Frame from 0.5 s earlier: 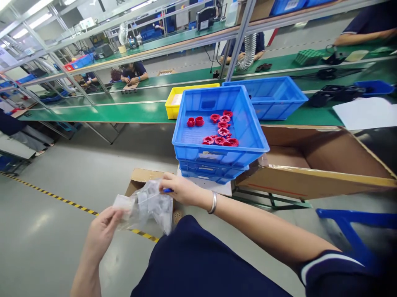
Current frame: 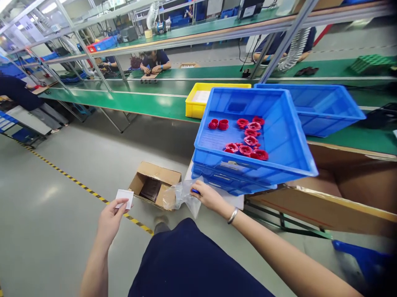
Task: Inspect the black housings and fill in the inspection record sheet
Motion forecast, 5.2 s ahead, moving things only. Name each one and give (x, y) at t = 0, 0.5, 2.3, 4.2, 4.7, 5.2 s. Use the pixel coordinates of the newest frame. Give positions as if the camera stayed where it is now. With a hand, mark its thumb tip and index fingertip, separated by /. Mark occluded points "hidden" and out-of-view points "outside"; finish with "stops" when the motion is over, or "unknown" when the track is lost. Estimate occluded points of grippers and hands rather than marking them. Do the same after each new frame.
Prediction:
clear plastic bag of parts: (183, 196) (126, 175) (125, 151) hidden hidden hidden
small white card: (124, 199) (120, 171) hidden hidden hidden hidden
blue pen: (195, 191) (140, 176) (131, 141) (167, 189) (168, 188) (173, 175)
small taped cardboard box: (155, 185) (155, 185) (155, 185) (155, 177) (150, 172) (153, 174)
left hand: (128, 203)/(127, 201) (116, 174)/(121, 175) (130, 157)/(133, 155) (136, 181)/(134, 183) (133, 171)/(131, 173) (133, 175)/(135, 178)
right hand: (191, 193)/(192, 195) (135, 176)/(136, 178) (126, 139)/(130, 143) (163, 187)/(164, 191) (168, 179)/(169, 183) (170, 172)/(173, 177)

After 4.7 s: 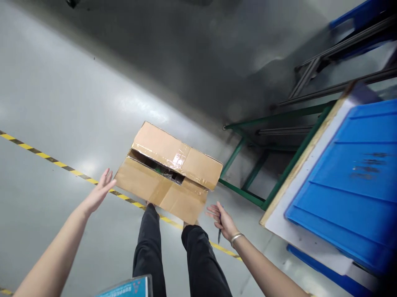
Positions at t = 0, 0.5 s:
blue pen: (220, 232) (214, 175)
left hand: (117, 178)/(111, 169) (117, 166)/(122, 168)
right hand: (215, 201)/(211, 204) (209, 170)/(210, 175)

